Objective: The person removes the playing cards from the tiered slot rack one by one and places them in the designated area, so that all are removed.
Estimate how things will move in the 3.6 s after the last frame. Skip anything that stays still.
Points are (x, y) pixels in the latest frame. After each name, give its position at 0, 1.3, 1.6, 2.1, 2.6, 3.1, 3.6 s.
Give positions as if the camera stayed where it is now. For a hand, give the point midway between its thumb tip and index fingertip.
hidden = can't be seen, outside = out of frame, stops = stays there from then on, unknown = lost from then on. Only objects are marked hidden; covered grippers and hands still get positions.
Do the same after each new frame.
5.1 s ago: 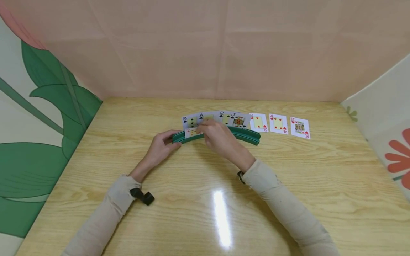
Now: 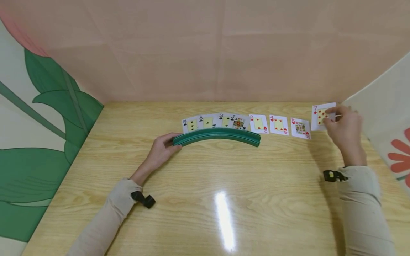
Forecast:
seven of diamonds playing card: (324, 117) (323, 132) (323, 132) (323, 132) (321, 133) (321, 133) hidden
right hand: (336, 115) (330, 131) (331, 131) (330, 130) (327, 122) (319, 114) (306, 113)

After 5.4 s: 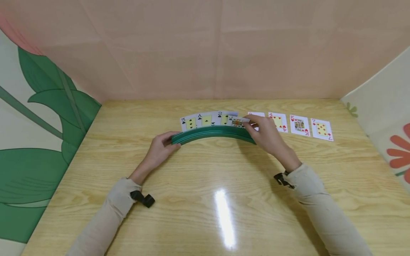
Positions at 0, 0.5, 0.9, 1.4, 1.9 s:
jack of spades playing card: (238, 123) (239, 122) (241, 120) (242, 123) (250, 126)
right hand: (249, 123) (252, 120) (254, 119) (257, 117) (264, 123)

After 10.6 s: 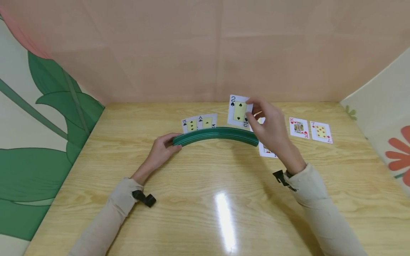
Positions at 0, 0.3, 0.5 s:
two of spades playing card: (240, 112) (246, 116) (250, 119)
right hand: (255, 108) (261, 112) (266, 116)

